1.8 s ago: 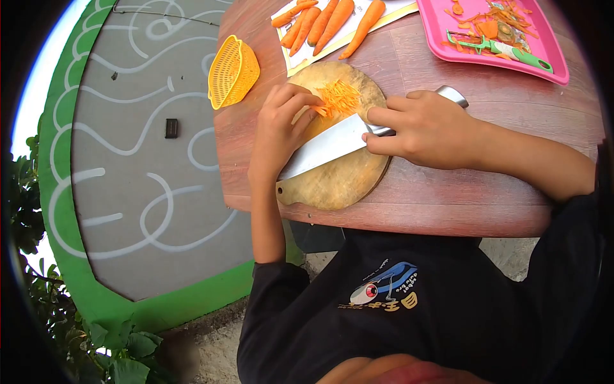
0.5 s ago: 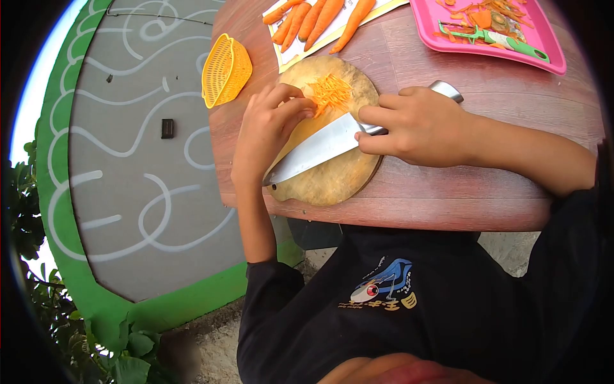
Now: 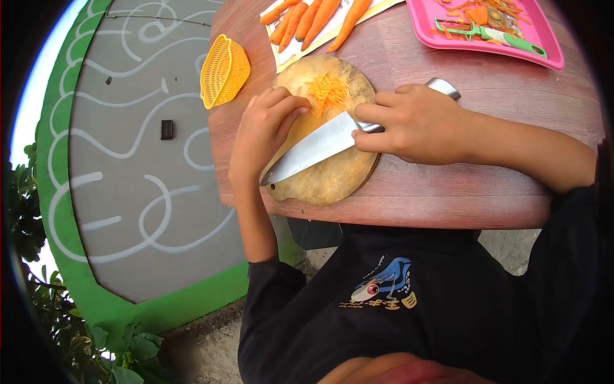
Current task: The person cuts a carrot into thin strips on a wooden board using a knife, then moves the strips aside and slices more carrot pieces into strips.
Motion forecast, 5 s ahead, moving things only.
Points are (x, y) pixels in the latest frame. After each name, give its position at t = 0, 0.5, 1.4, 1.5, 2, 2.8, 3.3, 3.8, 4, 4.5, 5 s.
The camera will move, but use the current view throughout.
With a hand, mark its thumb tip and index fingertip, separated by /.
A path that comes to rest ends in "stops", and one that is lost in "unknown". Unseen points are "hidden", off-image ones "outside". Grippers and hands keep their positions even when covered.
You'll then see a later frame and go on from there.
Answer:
left hand: (302, 111)/(302, 103) (295, 105)/(307, 100) (299, 118)/(312, 115) (294, 113)/(305, 107) (299, 115)/(306, 109) (294, 89)/(320, 48) (303, 90)/(325, 50) (321, 106)/(325, 56) (292, 87)/(284, 48) (293, 95)/(274, 59) (297, 93)/(292, 75)

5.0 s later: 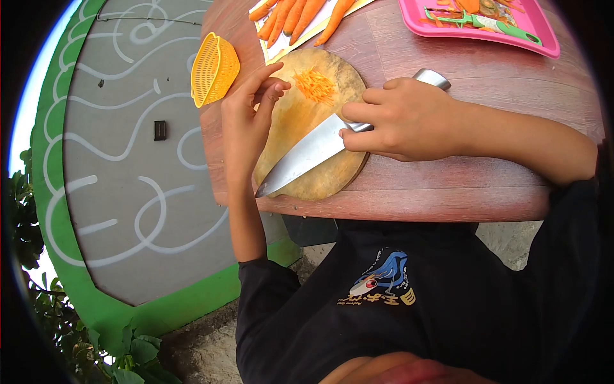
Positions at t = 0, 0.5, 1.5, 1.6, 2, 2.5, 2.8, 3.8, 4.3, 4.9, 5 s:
large steel chef's knife: (326, 137) (321, 141) (318, 148) (319, 148) (318, 148) (318, 149) (284, 92) (284, 108) (297, 116) (304, 123) (304, 124)
flat carrot slice: hidden hidden (234, 146) (230, 145) (228, 148) (230, 149) (236, 141) (291, 119) (296, 115) (301, 111) (301, 110)
left hand: (284, 87)/(279, 69) (282, 90)/(281, 62) (237, 146)/(229, 131) (233, 147)/(224, 132) (225, 151)/(226, 146) (225, 148)/(225, 145) (232, 142)/(233, 139) (290, 118)/(277, 106) (302, 119)/(280, 112) (310, 123)/(282, 115) (310, 123)/(282, 114)
right hand: (375, 145)/(353, 138) (369, 145)/(350, 136) (361, 145)/(331, 136) (362, 145)/(332, 136) (362, 145)/(331, 136) (363, 146)/(331, 138) (344, 109)/(305, 92) (320, 139)/(294, 113) (337, 155)/(308, 125) (340, 166)/(302, 131) (338, 167)/(302, 132)

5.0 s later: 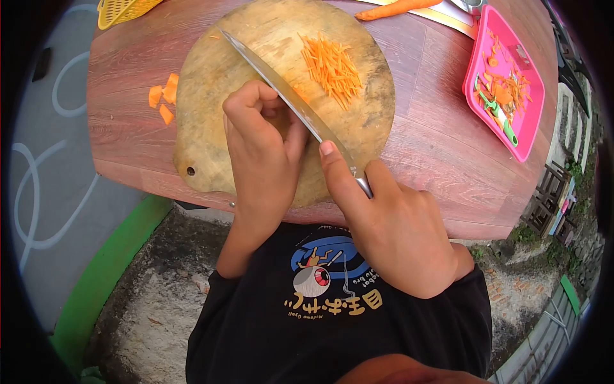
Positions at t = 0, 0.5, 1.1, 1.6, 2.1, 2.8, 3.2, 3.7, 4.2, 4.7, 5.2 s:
large steel chef's knife: (316, 127) (305, 110) (296, 110) (289, 104) (284, 105) (283, 102) (280, 104) (280, 106) (281, 106) (290, 96) (277, 99)
flat carrot slice: (301, 95) (304, 89) (299, 93) (299, 94) (299, 95) (298, 95) (298, 97) (298, 99) (299, 99) (300, 91) (287, 93)
left hand: (302, 113)/(273, 91) (300, 111)/(273, 92) (303, 116)/(267, 92) (299, 112)/(264, 95) (296, 111)/(261, 100) (287, 110)/(258, 106) (283, 113)/(254, 109) (284, 115)/(254, 113) (285, 115)/(259, 112) (290, 110)/(260, 110) (284, 113)/(259, 112)
right hand: (355, 200)/(321, 145) (336, 178)/(312, 127) (322, 174)/(297, 129) (312, 165)/(290, 121) (309, 170)/(288, 125) (303, 168)/(287, 127) (298, 173)/(285, 136) (301, 175)/(286, 133) (301, 174)/(291, 136) (313, 156)/(302, 124) (306, 151)/(296, 122)

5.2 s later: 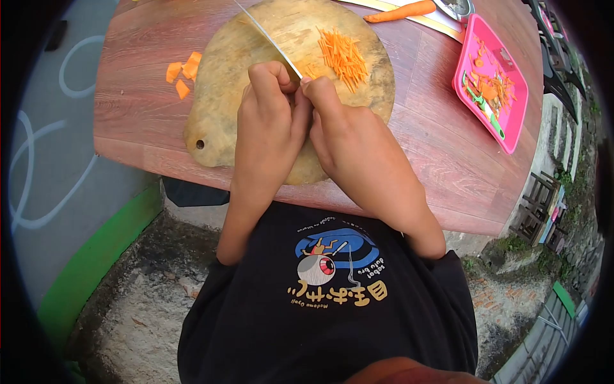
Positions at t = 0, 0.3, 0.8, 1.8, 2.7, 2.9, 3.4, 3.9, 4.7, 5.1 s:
large steel chef's knife: (298, 74) (302, 81) (307, 85) (336, 108) (339, 118) (344, 136) (344, 147) stops
pile of thin carrot strips: (342, 58) (342, 58) (342, 58) (342, 58) (342, 58) (342, 60) (343, 60) (342, 58) (345, 63) (350, 71)
flat carrot slice: (306, 70) (292, 78) (297, 83) hidden hidden hidden hidden hidden hidden hidden
left hand: (301, 89)/(281, 83) (300, 92)/(279, 83) (299, 89)/(278, 81) (168, 101)/(152, 83) (330, 76)/(343, 35) (305, 83)/(315, 51) (310, 90)/(333, 62) (323, 95)/(334, 74) (325, 85)/(339, 54) (337, 128)/(362, 87)
right hand: (319, 122)/(313, 95) (318, 119)/(318, 96) (319, 114)/(318, 84) (392, 135)/(343, 130) (380, 140)/(348, 141) (386, 151)/(354, 156) (386, 155)/(356, 168) stops

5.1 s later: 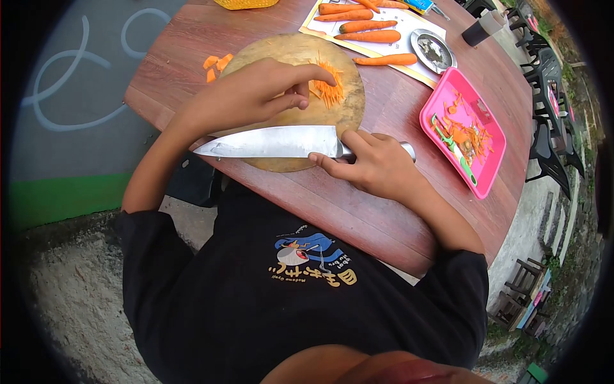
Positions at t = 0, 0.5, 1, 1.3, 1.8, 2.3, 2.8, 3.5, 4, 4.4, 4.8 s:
large steel chef's knife: (308, 141) (307, 140) (307, 141) (308, 141) (304, 141) (302, 141) (301, 142) (361, 72) (329, 90) (291, 88) (289, 83)
flat carrot slice: (210, 61) (210, 61) (210, 61) (210, 61) (210, 61) (208, 62) (209, 58) (261, 84) (277, 85) (274, 83) (273, 80)
left hand: (303, 117)/(329, 93) (314, 70)/(344, 52) (313, 75)/(341, 50) (305, 63)/(330, 43) (200, 58)/(209, 42) (202, 67)/(210, 44) (205, 50)/(211, 48) (262, 82)/(259, 76) (272, 93)/(277, 78) (269, 84)/(278, 63) (271, 86)/(281, 57)
right hand: (343, 164)/(313, 158) (344, 163)/(312, 159) (345, 162)/(313, 158) (344, 164)/(313, 159) (342, 163)/(311, 161) (342, 163)/(310, 159) (343, 163)/(309, 159) (390, 134)/(380, 103) (326, 126)/(339, 99) (290, 113)/(296, 86) (284, 118)/(291, 90)

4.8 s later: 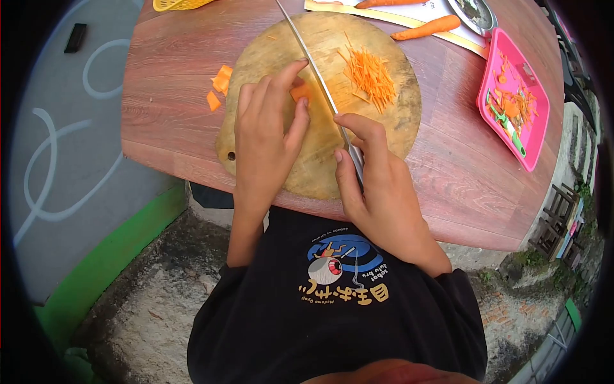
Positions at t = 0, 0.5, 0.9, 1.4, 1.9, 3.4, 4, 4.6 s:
large steel chef's knife: (332, 106) (320, 106) (317, 109) (314, 115) (307, 107) (292, 91) (286, 93) (293, 107)
left hand: (302, 103)/(303, 64) (301, 99)/(286, 62) (301, 100)/(285, 59) (307, 103)/(283, 61) (306, 105)/(280, 60) (302, 109)/(275, 74) (295, 108)/(269, 79) (294, 116)/(267, 76)
right hand: (342, 156)/(340, 118) (336, 157)/(333, 117) (335, 163)/(330, 127) (335, 177)/(321, 135) (321, 162)/(317, 129) (303, 152)/(301, 122) (299, 156)/(299, 134) (305, 168)/(294, 130)

